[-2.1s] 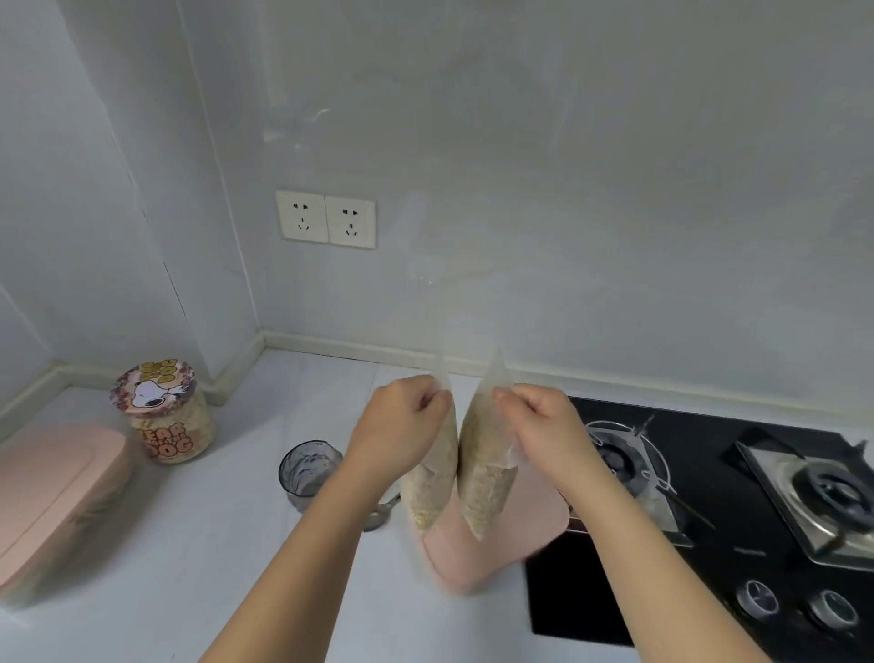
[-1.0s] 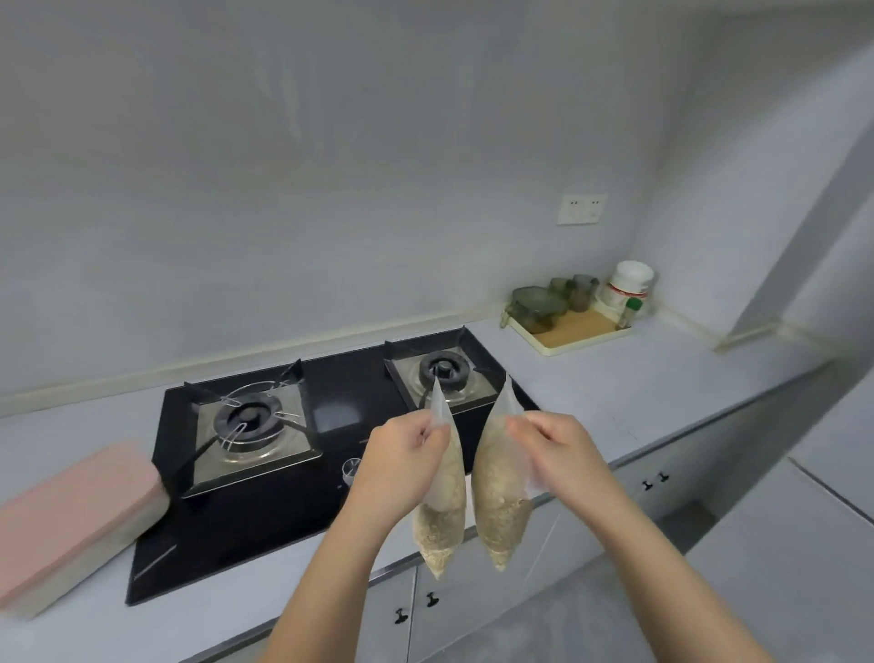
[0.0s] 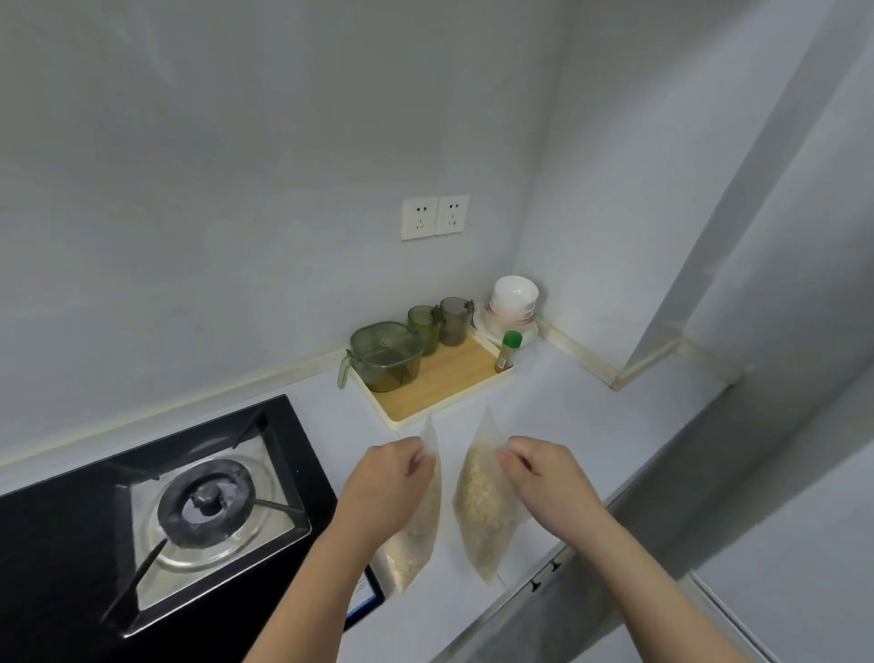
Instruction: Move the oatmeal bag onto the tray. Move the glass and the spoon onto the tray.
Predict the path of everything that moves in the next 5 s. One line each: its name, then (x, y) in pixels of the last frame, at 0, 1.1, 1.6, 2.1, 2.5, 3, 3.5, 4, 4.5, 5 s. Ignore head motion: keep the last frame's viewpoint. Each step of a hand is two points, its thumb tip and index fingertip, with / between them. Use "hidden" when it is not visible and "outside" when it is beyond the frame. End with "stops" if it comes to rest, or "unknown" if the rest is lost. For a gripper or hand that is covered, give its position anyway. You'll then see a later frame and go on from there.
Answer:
clear zip bag of oatmeal: (418, 526) (476, 350) (481, 334) (471, 343) (465, 348) (464, 345) (466, 339) (475, 344) hidden hidden
clear zip bag of oatmeal: (486, 500) (454, 345) (447, 334) (442, 315) (442, 315) (442, 315) (442, 315) (442, 315) hidden hidden
left hand: (426, 449)/(407, 476) (457, 350)/(450, 355) (467, 330)/(458, 335) (457, 318)/(454, 322) (448, 320)/(445, 324) (435, 326)/(442, 330) (431, 346)/(424, 324) (374, 450)/(378, 429) outside unknown
right hand: (502, 451)/(529, 478) (463, 311)/(465, 318) (464, 294)/(451, 290) (483, 339)/(468, 330) (476, 357)/(458, 347) (473, 353)/(459, 346) (476, 344)/(473, 330) (438, 412)/(422, 405) outside unknown

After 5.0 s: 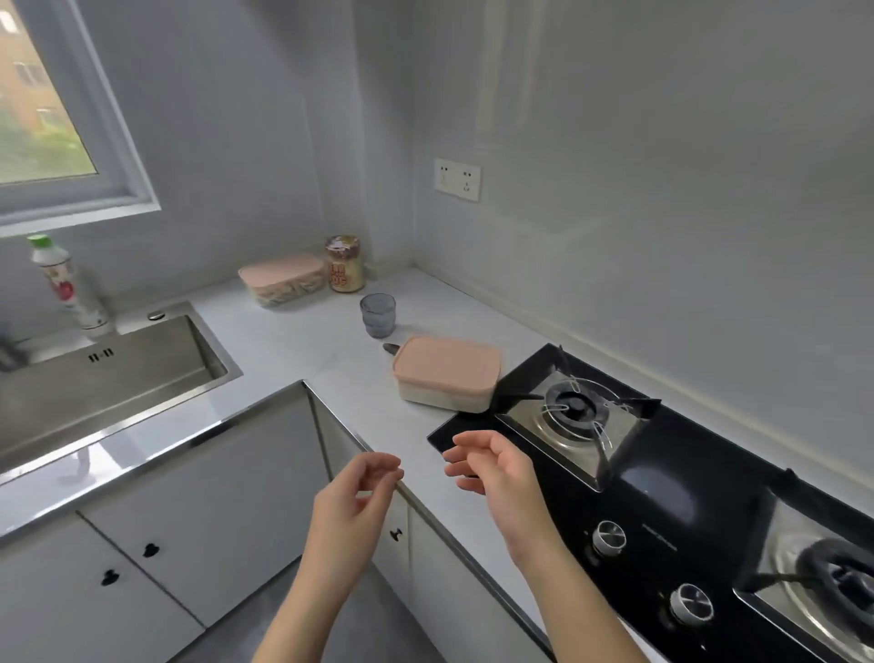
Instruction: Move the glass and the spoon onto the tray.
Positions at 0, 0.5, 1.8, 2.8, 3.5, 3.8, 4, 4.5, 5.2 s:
gray textured drinking glass: (378, 314) (378, 314) (375, 305) (376, 307) (380, 311) (373, 303) (369, 281) (303, 259) (184, 263)
metal spoon: (393, 349) (393, 349) (393, 349) (399, 266) (382, 281) (386, 285) (381, 263) (318, 238) (197, 245)
left hand: (394, 477)/(403, 472) (307, 370)/(313, 360) (373, 318)/(360, 294) (381, 315)/(371, 299) (384, 324)/(376, 300) (379, 313)/(371, 294) (374, 291)/(366, 268) (292, 256)/(300, 249) (101, 295)/(50, 293)
right hand: (472, 460)/(452, 446) (374, 344)/(359, 337) (435, 327)/(428, 329) (430, 274)/(429, 276) (397, 282)/(398, 284) (396, 312)/(403, 297) (367, 303)/(381, 277) (292, 285)/(310, 256) (167, 286)/(186, 256)

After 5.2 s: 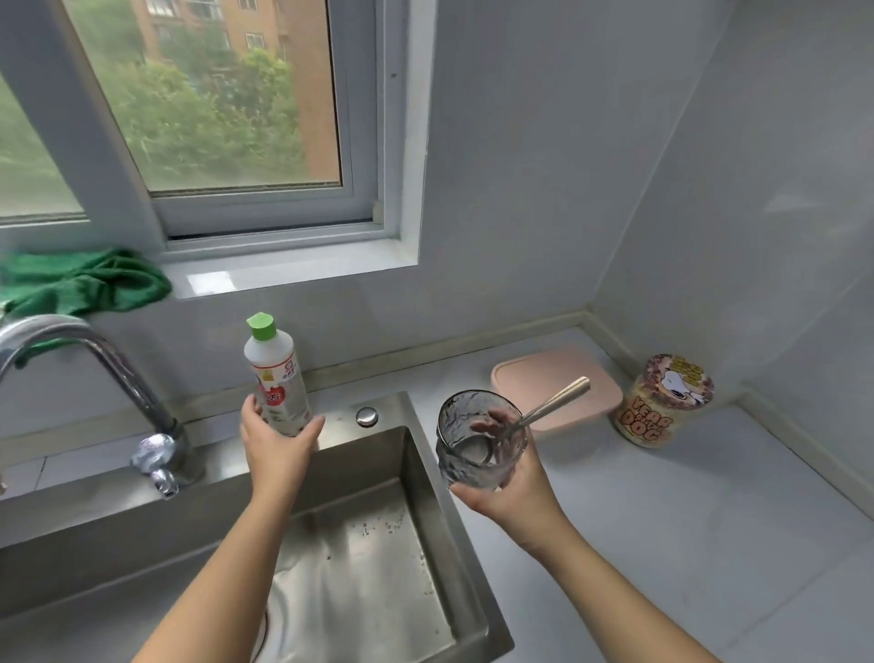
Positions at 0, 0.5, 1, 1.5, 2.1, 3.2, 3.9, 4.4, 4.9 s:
gray textured drinking glass: (481, 439) (530, 433) (817, 587) hidden hidden hidden hidden hidden hidden
metal spoon: (522, 422) (577, 420) outside hidden hidden hidden hidden hidden hidden
white cleaner bottle with green cap: (279, 381) (337, 362) (691, 517) hidden hidden hidden hidden hidden hidden
left hand: (322, 418)/(256, 396) (363, 386)/(334, 367) (644, 556)/(627, 499) unknown
right hand: (450, 490)/(483, 420) (492, 471)/(529, 417) (739, 605)/(816, 563) unknown

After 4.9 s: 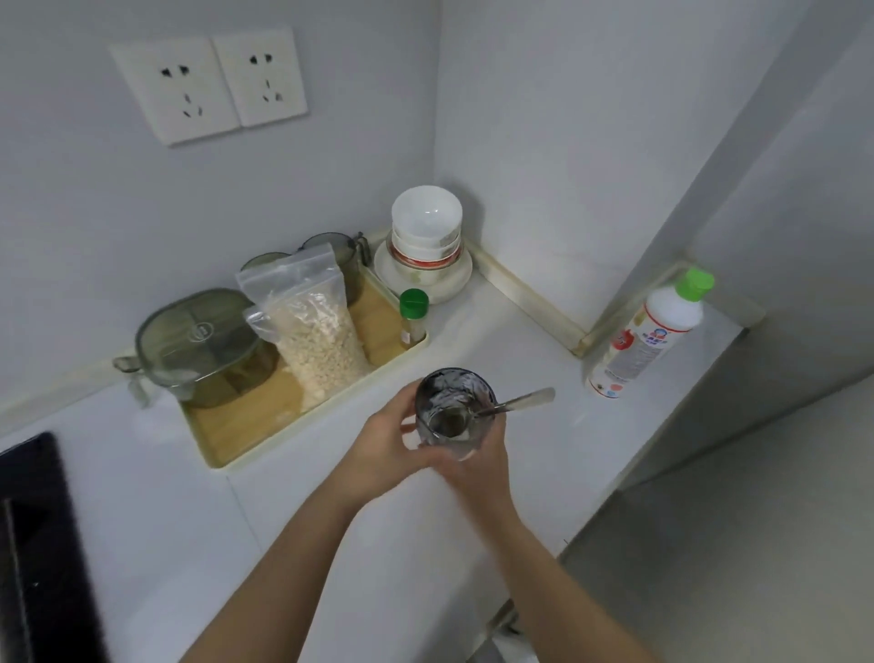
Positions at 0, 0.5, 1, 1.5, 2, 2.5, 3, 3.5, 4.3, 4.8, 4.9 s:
gray textured drinking glass: (455, 411) (367, 410) (363, 415) (368, 244) (384, 270) (382, 287) (383, 293) (372, 296) stops
metal spoon: (497, 409) (407, 398) (402, 406) (413, 229) (414, 255) (411, 270) (408, 271) stops
left hand: (455, 451)/(440, 380) (376, 449)/(343, 384) (378, 451)/(348, 390) (378, 282)/(344, 219) (398, 302)/(359, 249) (399, 312)/(349, 269) (373, 303)/(350, 273) (285, 355)/(278, 366) (330, 359)/(293, 334) (313, 350)/(296, 334) (315, 354)/(298, 338)
right hand: (420, 442)/(463, 396) (361, 449)/(377, 390) (384, 440)/(376, 383) (389, 270)/(374, 214) (406, 284)/(384, 258) (407, 272)/(394, 266) (412, 269)/(401, 274) (435, 284)/(424, 277) (326, 329)/(330, 315) (324, 325)/(322, 308) (329, 330)/(326, 315)

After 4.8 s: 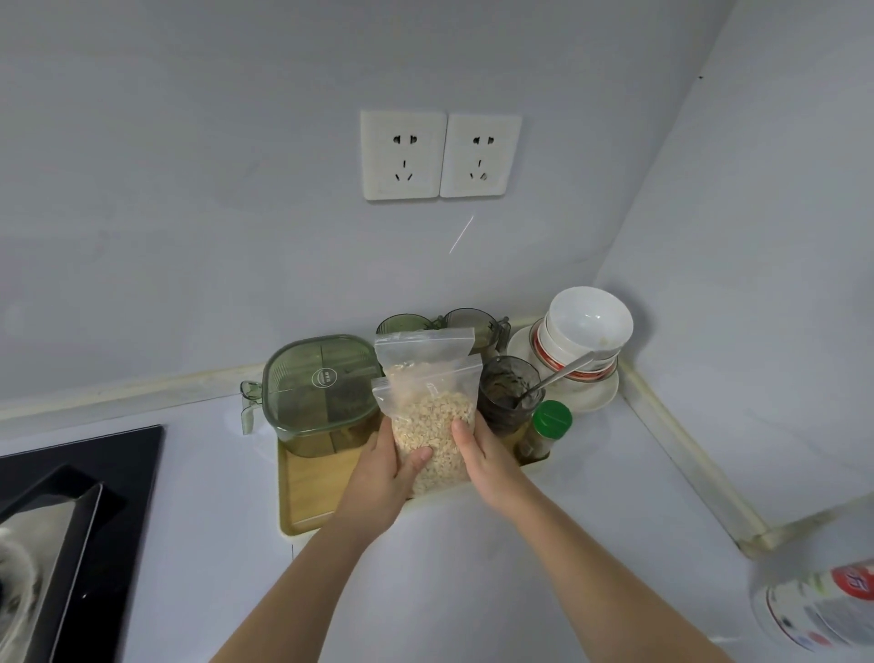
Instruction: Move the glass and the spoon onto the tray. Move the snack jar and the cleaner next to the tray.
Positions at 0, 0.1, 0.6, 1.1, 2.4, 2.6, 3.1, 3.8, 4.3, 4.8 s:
left hand: (434, 441)/(416, 410) (434, 446)/(416, 416) (430, 460)/(403, 418) (436, 475)/(406, 421) unknown
right hand: (452, 416)/(451, 390) (456, 422)/(453, 399) (521, 446)/(543, 443) (529, 495)/(551, 470) unknown

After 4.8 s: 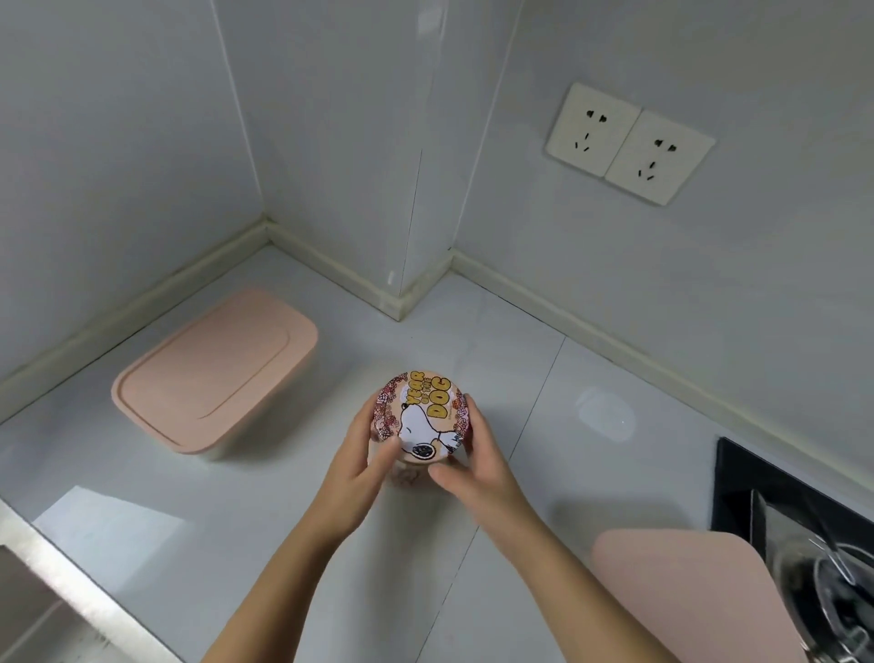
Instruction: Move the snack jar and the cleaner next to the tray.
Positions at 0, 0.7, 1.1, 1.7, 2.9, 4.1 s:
snack jar with Snoopy lid: (419, 428) (501, 522) outside outside outside outside
left hand: (404, 425)/(401, 388) (523, 461)/(504, 467) outside unknown
right hand: (432, 466)/(448, 399) (544, 522)/(531, 470) outside unknown

